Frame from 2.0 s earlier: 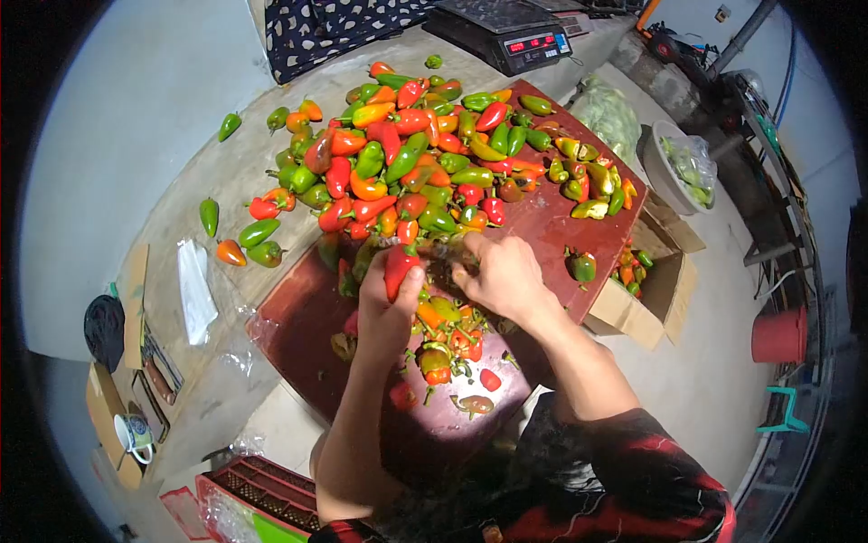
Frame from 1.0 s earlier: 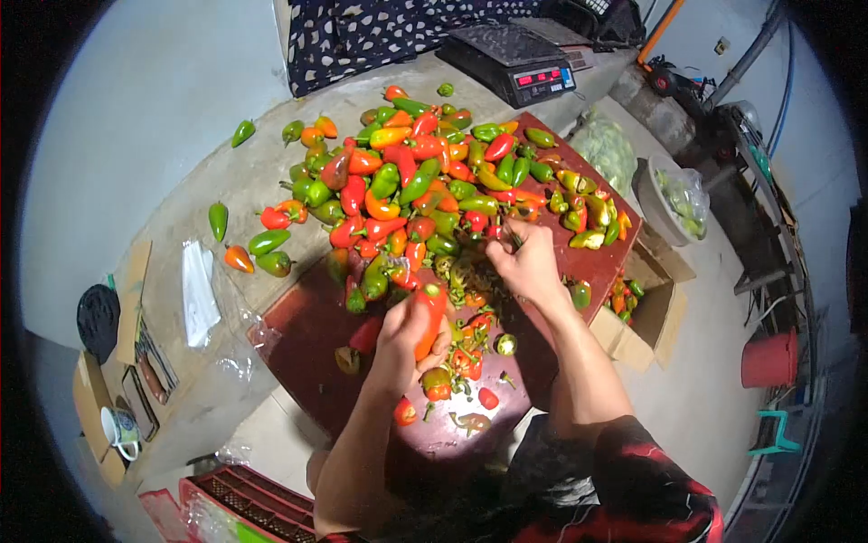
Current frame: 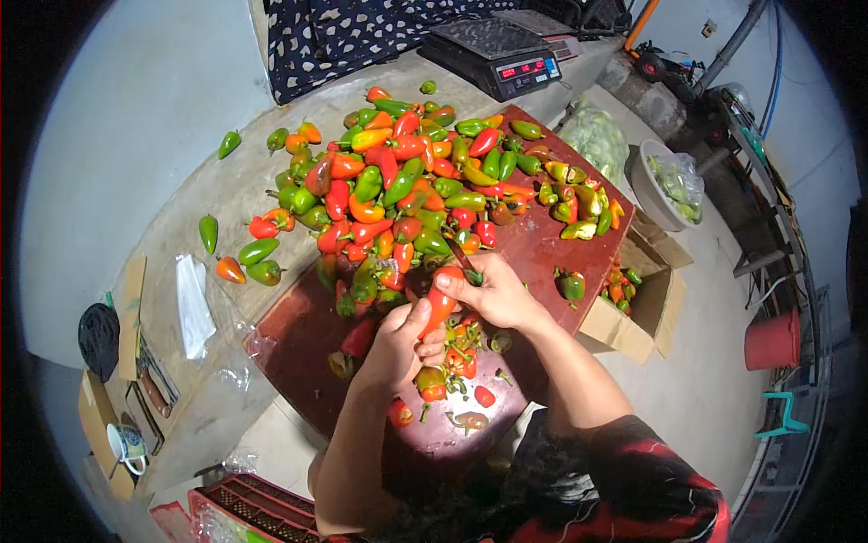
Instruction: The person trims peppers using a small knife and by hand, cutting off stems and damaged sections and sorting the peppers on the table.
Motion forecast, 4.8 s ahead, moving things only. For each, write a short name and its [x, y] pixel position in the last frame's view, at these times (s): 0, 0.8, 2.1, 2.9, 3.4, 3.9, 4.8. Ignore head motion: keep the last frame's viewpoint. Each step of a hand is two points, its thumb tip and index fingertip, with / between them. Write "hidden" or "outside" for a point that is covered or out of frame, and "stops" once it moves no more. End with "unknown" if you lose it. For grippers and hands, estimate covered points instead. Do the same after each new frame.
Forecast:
small green-handled knife: [465, 265] [666, 238] [465, 268] [460, 286] [472, 277] [430, 312] [441, 276]
blemished red-orange pepper: hidden hidden [423, 286] [418, 292] [401, 289] [400, 289] [428, 308]
left hand: [420, 293]/[444, 313] [439, 312]/[449, 310] [423, 300]/[425, 273] [402, 289]/[426, 285] [380, 288]/[399, 271] [404, 307]/[395, 278] [407, 324]/[423, 294]
right hand: [435, 285]/[446, 284] [651, 244]/[667, 243] [427, 309]/[425, 290] [416, 320]/[426, 291] [455, 290]/[469, 278] [437, 311]/[437, 289] [454, 285]/[440, 259]

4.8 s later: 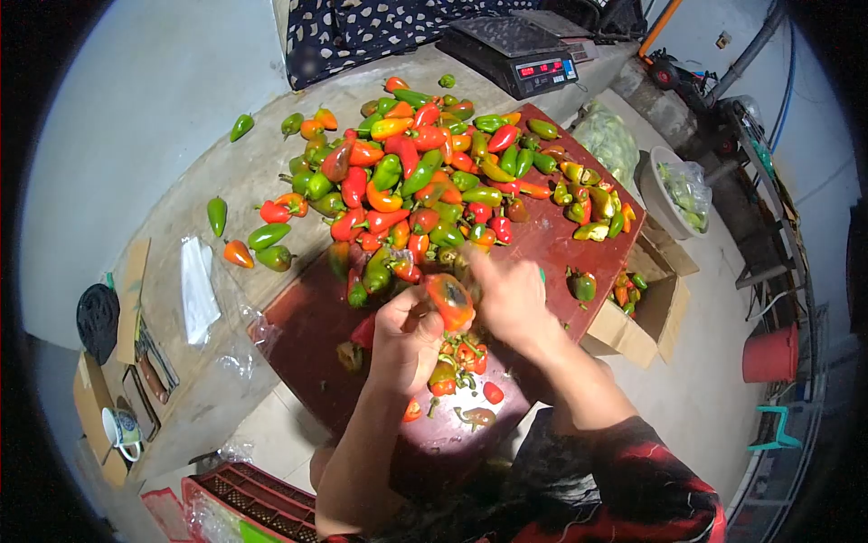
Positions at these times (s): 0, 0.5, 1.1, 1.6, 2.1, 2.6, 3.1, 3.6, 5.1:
small green-handled knife: [461, 269] [494, 272] [502, 249] [455, 303] [453, 297] [445, 291] [450, 271] [469, 242] [498, 277]
blemished red-orange pepper: [450, 300] [450, 287] [444, 297] [428, 277] [435, 283] [438, 283] [433, 298] stops
left hand: [429, 315]/[444, 286] [437, 297]/[447, 282] [431, 302]/[447, 289] [428, 290]/[429, 264] [431, 294]/[439, 273] [420, 289]/[436, 278] [405, 292]/[430, 285] [411, 290]/[434, 286] [432, 307]/[438, 271]
right hand: [474, 278]/[461, 251] [451, 308]/[449, 272] [477, 262]/[488, 231] [451, 307]/[459, 285] [457, 292]/[454, 248] [441, 294]/[446, 250] [462, 280]/[454, 247] [491, 248]/[486, 226] [450, 298]/[454, 290]

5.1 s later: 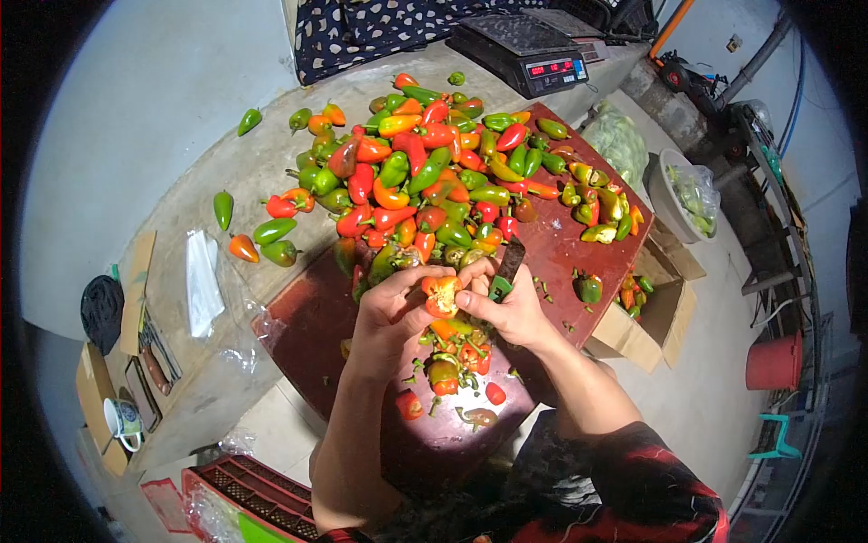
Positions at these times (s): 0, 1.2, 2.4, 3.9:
small green-handled knife: [503, 278] [481, 230] [498, 246] [475, 269]
plump green pepper: [454, 236] [454, 236] [451, 258] [450, 301]
left hand: [436, 307]/[443, 271] [448, 331]/[444, 309] [442, 291]/[429, 270] [460, 320]/[450, 289]
right hand: [454, 298]/[458, 290] [468, 236]/[474, 228] [464, 251]/[466, 262] [480, 267]/[488, 269]

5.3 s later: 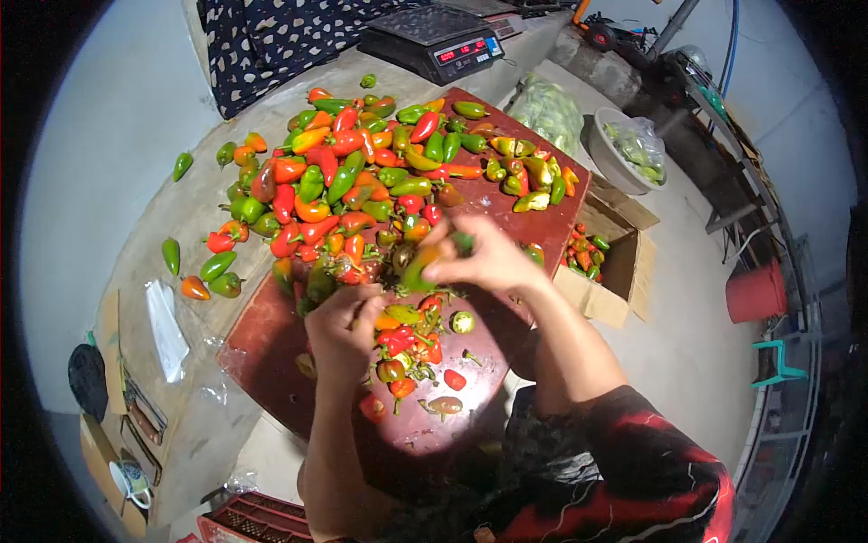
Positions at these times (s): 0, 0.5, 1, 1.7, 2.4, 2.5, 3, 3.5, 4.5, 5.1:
small green-handled knife: [460, 239] [612, 195] [427, 212] [422, 214] [415, 216] [401, 245] [383, 274] [384, 293] [406, 262] [585, 161]
plump green pepper: [423, 267] [598, 223] hidden hidden hidden hidden hidden hidden hidden hidden
round red pepper: [410, 205] [410, 205] hidden hidden [373, 229] [356, 264] [349, 282] [364, 293] [389, 263] hidden
left hand: [377, 304]/[375, 292] [346, 302]/[344, 307] [341, 307]/[337, 288] [356, 314]/[348, 292] [364, 295]/[346, 270] [360, 287]/[339, 260] [361, 298]/[342, 269] [378, 313]/[362, 283] [347, 295]/[346, 303] [337, 300]/[324, 296]
right hand: [426, 277]/[429, 252] [597, 193]/[613, 191] [422, 222]/[421, 205] [426, 218]/[408, 197] [382, 241]/[381, 214] [369, 273]/[364, 248] [382, 284]/[393, 273] [377, 290]/[387, 284] [391, 236]/[386, 272] [551, 159]/[567, 166]

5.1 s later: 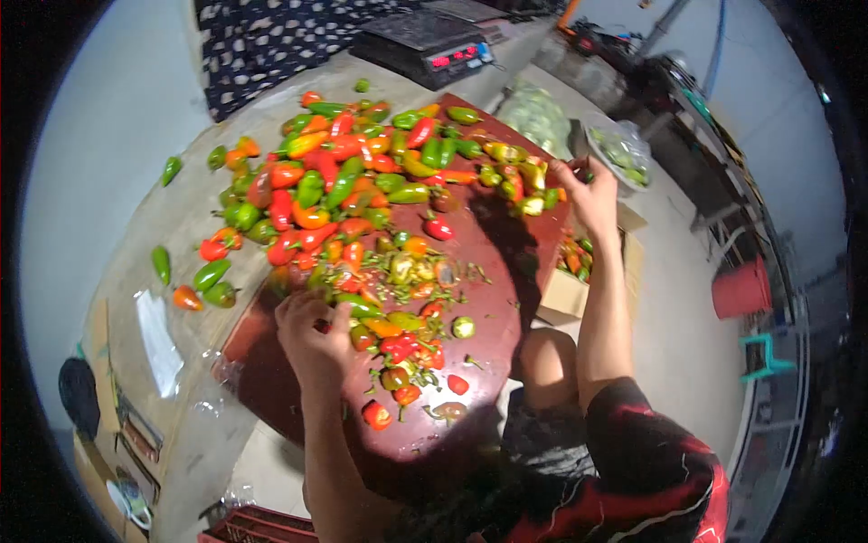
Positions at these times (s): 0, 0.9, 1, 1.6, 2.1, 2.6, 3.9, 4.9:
small green-handled knife: [583, 168] [236, 259] [251, 260] [379, 266] [390, 297] [391, 269] [473, 223] [324, 218]
green pepper with an orange side: [220, 295] [220, 295] [215, 296] [344, 299] [373, 297] [380, 306] [428, 238] hidden
left hand: [342, 308]/[328, 305] [330, 334]/[324, 342] [328, 328]/[317, 327] [314, 294]/[314, 280] [378, 317]/[358, 284] [387, 330]/[365, 295] [349, 307]/[348, 319] [349, 326]/[329, 286]
right hand: [552, 166]/[565, 173] [232, 287]/[237, 265] [227, 308]/[221, 279] [366, 316]/[345, 282] [396, 303]/[408, 291] [411, 266]/[419, 264] [441, 253]/[440, 214] [324, 236]/[330, 214]

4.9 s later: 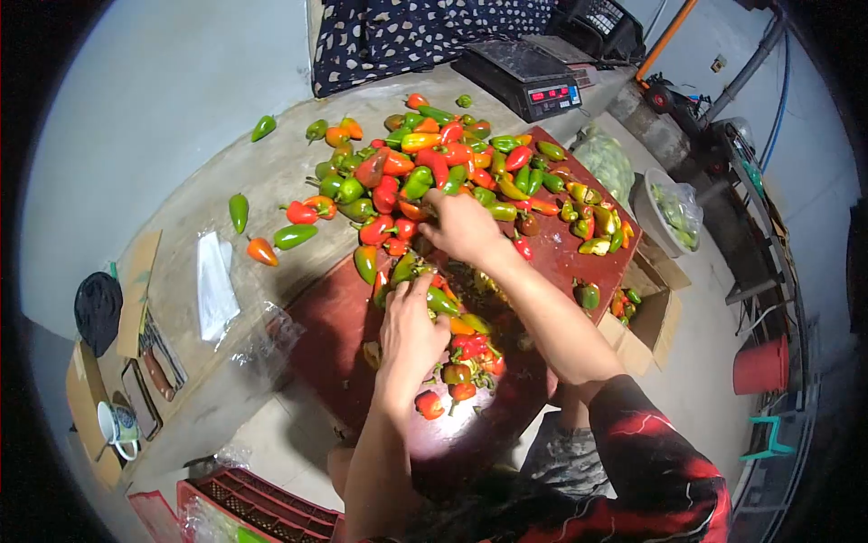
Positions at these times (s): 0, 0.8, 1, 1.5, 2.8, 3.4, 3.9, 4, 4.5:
small green-handled knife: [431, 212] [503, 288] [501, 288] [500, 281] [481, 310] [480, 275] [529, 231] [524, 241] [505, 265]
curved orange pepper: [412, 210] [463, 284] [457, 286] [443, 284] [468, 286] [486, 301] [480, 307] [478, 304] [467, 282]
left hand: [436, 314]/[426, 274] [463, 291]/[466, 272] [457, 292]/[460, 272] [442, 284]/[447, 275] [462, 301]/[465, 289] [473, 310]/[481, 290] [465, 311]/[475, 287] [463, 306]/[476, 282] [473, 298]/[462, 280]
right hand: [428, 228]/[436, 210] [471, 293]/[471, 275] [470, 293]/[476, 273] [471, 289]/[489, 287] [479, 305]/[488, 298] [491, 283]/[498, 279] [525, 235]/[534, 235] [516, 249]/[526, 246] [477, 286]/[479, 269]

